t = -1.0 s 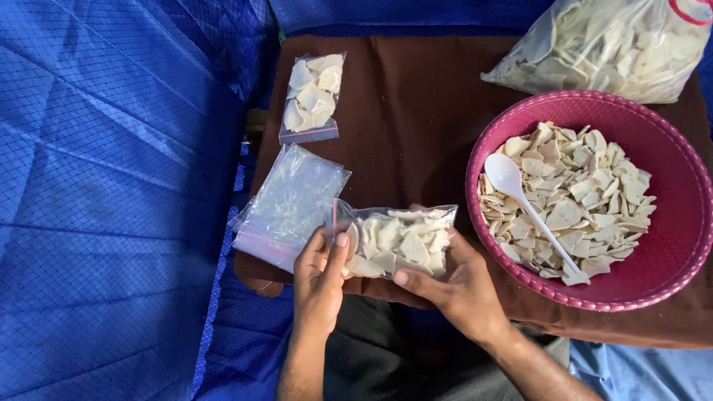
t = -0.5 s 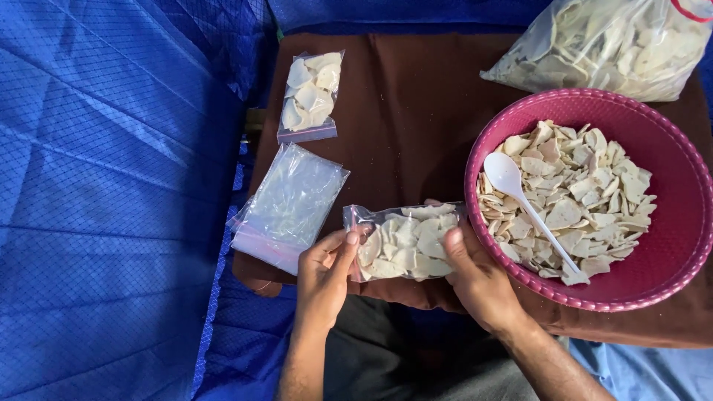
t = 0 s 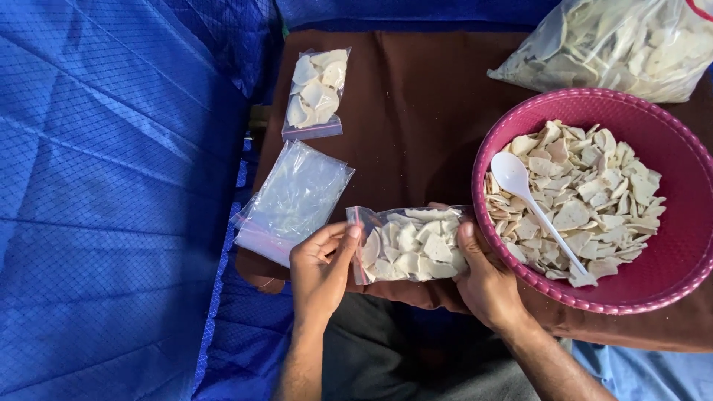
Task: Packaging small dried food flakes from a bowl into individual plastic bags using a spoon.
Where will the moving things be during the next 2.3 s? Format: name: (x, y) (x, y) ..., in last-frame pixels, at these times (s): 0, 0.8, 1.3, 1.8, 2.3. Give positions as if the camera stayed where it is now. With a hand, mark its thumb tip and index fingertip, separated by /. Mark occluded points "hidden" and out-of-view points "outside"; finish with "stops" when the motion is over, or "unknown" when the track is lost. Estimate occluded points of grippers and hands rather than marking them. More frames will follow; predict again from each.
left hand: (358, 230)/(361, 223) (366, 235)/(367, 223) (372, 230)/(366, 206) (360, 230)/(362, 222) (361, 235)/(360, 228)
right hand: (461, 217)/(436, 203) (461, 223)/(421, 210) (457, 228)/(416, 217) (457, 233)/(426, 227) (457, 234)/(424, 226)

